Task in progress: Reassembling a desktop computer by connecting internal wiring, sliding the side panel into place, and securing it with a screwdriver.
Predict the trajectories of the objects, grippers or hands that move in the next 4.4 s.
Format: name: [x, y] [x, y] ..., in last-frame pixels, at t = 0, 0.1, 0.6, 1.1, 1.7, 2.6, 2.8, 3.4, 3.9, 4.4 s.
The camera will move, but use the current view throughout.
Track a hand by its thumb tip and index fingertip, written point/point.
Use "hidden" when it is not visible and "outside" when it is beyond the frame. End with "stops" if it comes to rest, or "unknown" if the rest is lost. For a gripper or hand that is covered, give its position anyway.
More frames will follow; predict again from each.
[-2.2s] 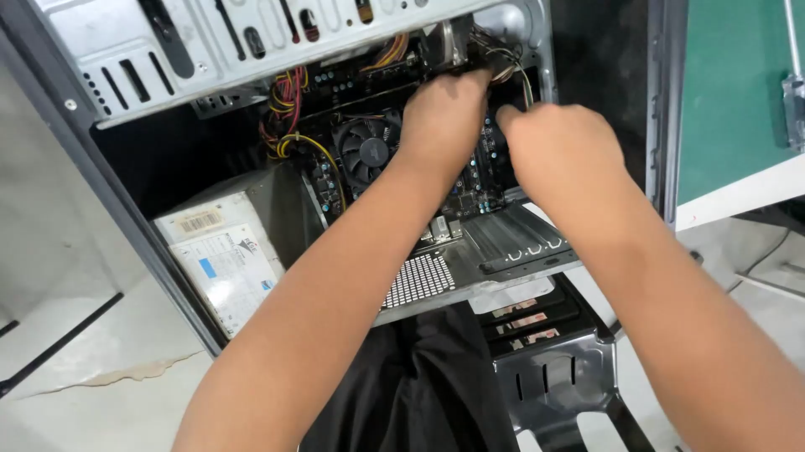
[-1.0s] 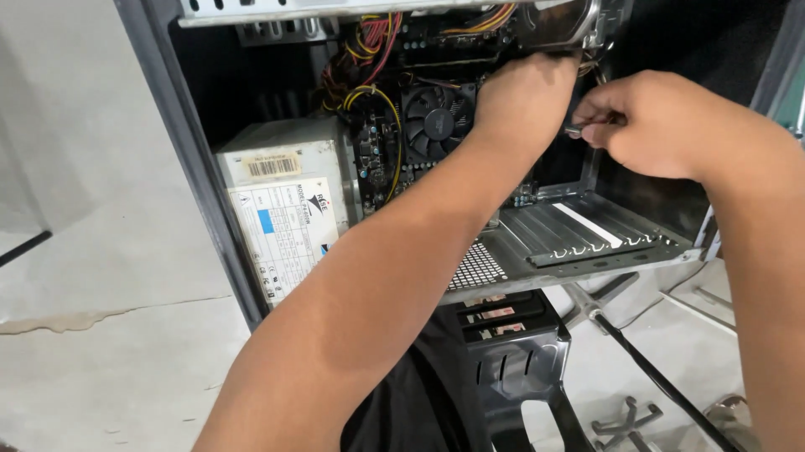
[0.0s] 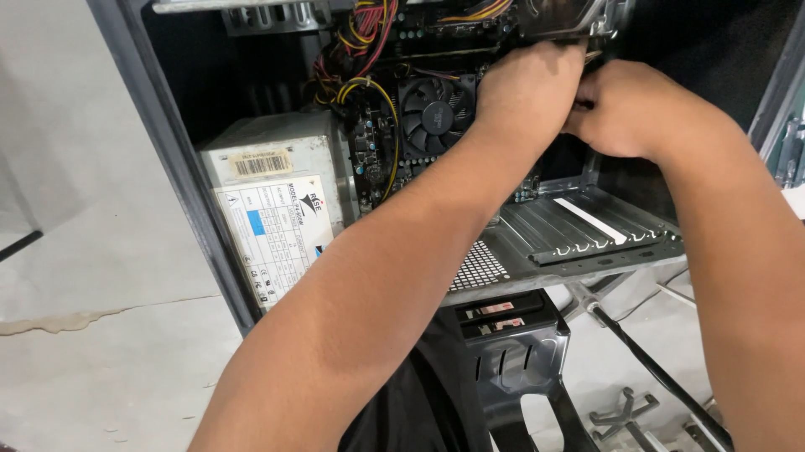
black coiled SATA cable: hidden hidden hidden hidden outside outside outside outside outside [729, 31]
red and orange power cable with black connector: [370, 28] [370, 28] [370, 28] [370, 28] [370, 28] [370, 28] [370, 28] [370, 28] [370, 28] [372, 74]
left hand: [554, 78]/[569, 70] [556, 74]/[568, 70] [560, 72]/[566, 65] [554, 73]/[556, 76] [560, 106]/[533, 85] [478, 276]/[470, 232] [465, 273]/[448, 240] [572, 324]/[561, 296] [439, 125]/[436, 124] [439, 138]/[419, 136]
right hand: [559, 124]/[575, 123] [559, 121]/[573, 115] [567, 122]/[569, 121] [571, 155]/[570, 142] [691, 315]/[680, 306] [776, 98]/[778, 94] outside outside outside outside/[788, 79]

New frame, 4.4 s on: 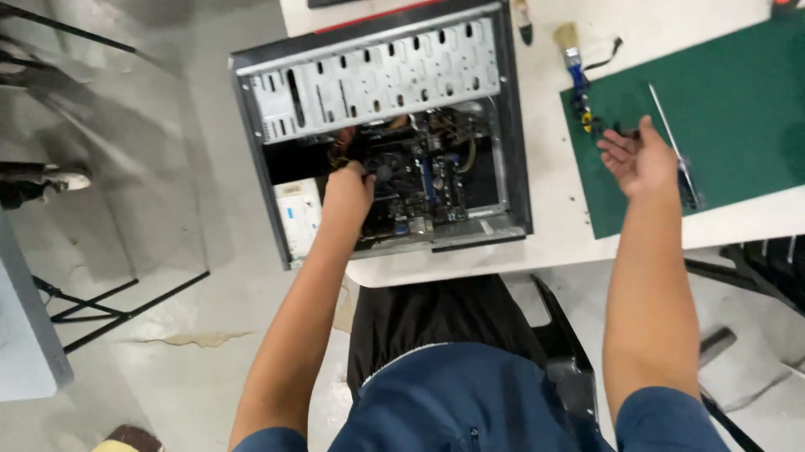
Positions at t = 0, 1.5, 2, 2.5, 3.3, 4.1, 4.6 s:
black coiled SATA cable: [586, 110] [612, 98] stops
red and orange power cable with black connector: [345, 153] [371, 160] [384, 150] [395, 139] [414, 135] [379, 129] [375, 129]
left hand: [371, 178]/[364, 178] [372, 149]/[371, 153] [408, 162]/[402, 160] [416, 151]/[411, 150] [411, 137]/[406, 130] [432, 128]/[420, 141] [431, 129]/[417, 142]
right hand: [644, 117]/[627, 134] [381, 189]/[383, 170] [406, 161]/[412, 157] [417, 150]/[428, 150] [427, 143]/[432, 140] [429, 138]/[429, 142] [433, 144]/[432, 137]

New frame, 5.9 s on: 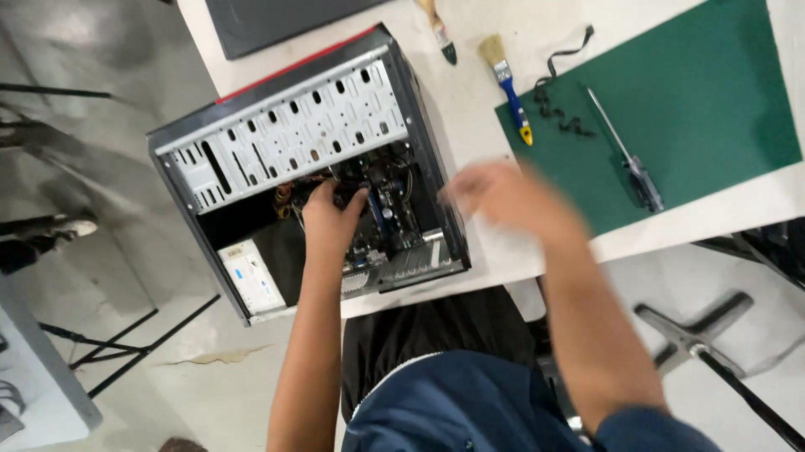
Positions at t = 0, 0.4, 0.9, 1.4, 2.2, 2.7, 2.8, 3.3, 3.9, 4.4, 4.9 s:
black coiled SATA cable: [545, 103] [550, 98] [527, 215] [385, 207] [379, 176] [371, 184] [372, 180] [378, 165] [361, 184] [337, 221] [311, 244]
left hand: [361, 190]/[337, 184] [352, 240]/[340, 228] [395, 306]/[357, 233] [314, 302]/[315, 273] [318, 180]/[333, 193] [314, 208]/[321, 191] [328, 193]/[328, 206] [352, 174]/[347, 197] [318, 211]/[320, 194] [256, 277]/[271, 257] [261, 284]/[254, 263]
right hand: [486, 221]/[445, 197] [575, 36]/[590, 50] [540, 153]/[530, 154] [358, 205]/[362, 195] [361, 187]/[368, 190] [364, 184]/[371, 194] [369, 184]/[377, 198] [359, 182]/[370, 195] [357, 191]/[360, 182] [341, 203]/[342, 198] [292, 270]/[287, 250]

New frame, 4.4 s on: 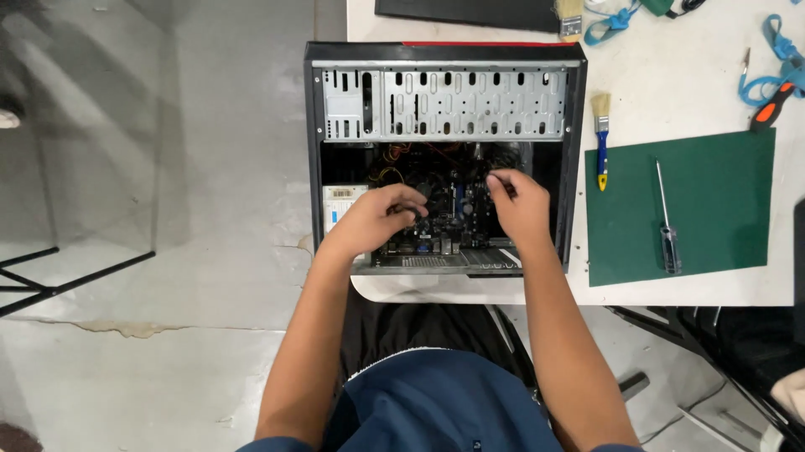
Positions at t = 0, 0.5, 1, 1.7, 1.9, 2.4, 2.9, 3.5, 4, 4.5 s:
black coiled SATA cable: [459, 195] [443, 209] [504, 226] [512, 190] [507, 178] [501, 166] [498, 165] [496, 163] [495, 161] [487, 163]
left hand: [410, 216]/[424, 203] [437, 221]/[440, 199] [377, 226]/[376, 213] [496, 217]/[504, 181] [499, 200]/[503, 168] [482, 208]/[496, 169] [475, 219]/[487, 174] [476, 216]/[490, 174] [480, 203]/[490, 174] [477, 205]/[483, 185]
right hand: [492, 176]/[490, 173] [446, 220]/[445, 201] [508, 232]/[510, 224] [520, 171]/[521, 164] [507, 165]/[512, 159] [506, 150]/[511, 148] [498, 154]/[501, 151] [500, 152]/[501, 149] [497, 153]/[502, 153] [490, 156]/[497, 155]

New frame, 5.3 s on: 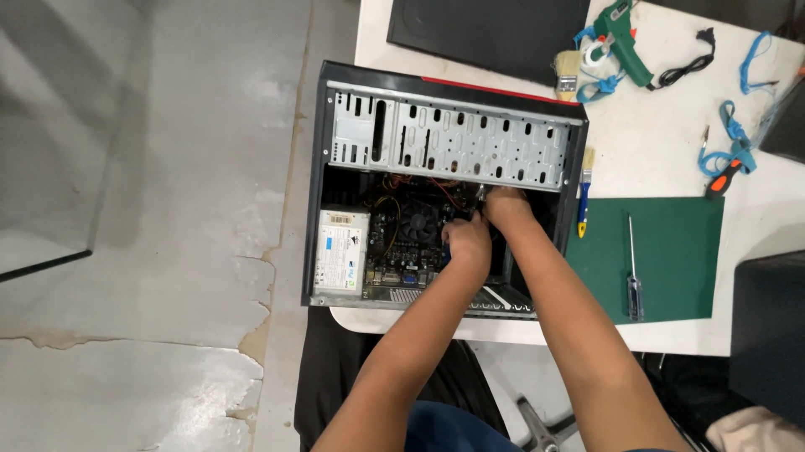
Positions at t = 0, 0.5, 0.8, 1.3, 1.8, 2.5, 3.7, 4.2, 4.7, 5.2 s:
black coiled SATA cable: [482, 207] [479, 204] [494, 224] [494, 224] [494, 224] [494, 224] [494, 224] [494, 224] hidden hidden
black computer side panel: [488, 34] [488, 34] [488, 34] [488, 34] [488, 34] [488, 34] [488, 34] [550, 85] [623, 145] [451, 267]
left hand: [473, 242]/[472, 222] [480, 243]/[479, 221] [493, 278]/[483, 264] [466, 318]/[478, 292] [471, 333]/[474, 319] [477, 327]/[469, 313] [479, 293]/[467, 290] [478, 311]/[468, 301] [341, 318]/[358, 283] [291, 336]/[318, 334]
right hand: [481, 204]/[487, 200] [484, 213]/[491, 207] [557, 287]/[554, 287] [616, 312]/[624, 310] [588, 206]/[597, 204] [619, 188]/[624, 185] unknown

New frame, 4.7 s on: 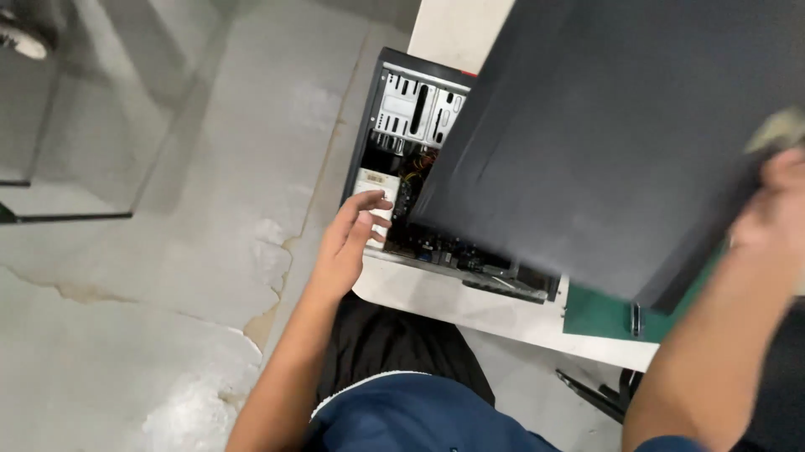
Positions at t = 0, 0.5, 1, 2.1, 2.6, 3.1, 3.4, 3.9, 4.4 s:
black computer side panel: [623, 144] [459, 226] [460, 197] [472, 205] [469, 201] [471, 200] [471, 202] [469, 201] [470, 192]
left hand: [367, 212]/[383, 196] [312, 259]/[335, 266] [350, 260]/[337, 250] [355, 269]/[341, 224] [354, 267]/[351, 227] [357, 268]/[345, 230] [340, 256]/[339, 239] [357, 272]/[343, 225] [358, 261]/[344, 222]
right hand: [764, 156]/[754, 154] [581, 226]/[583, 226] [560, 195]/[588, 182] [514, 319]/[558, 260] [512, 313]/[564, 254] [516, 302]/[554, 278] [520, 310]/[552, 289] [518, 303]/[567, 277] [520, 296]/[561, 271]

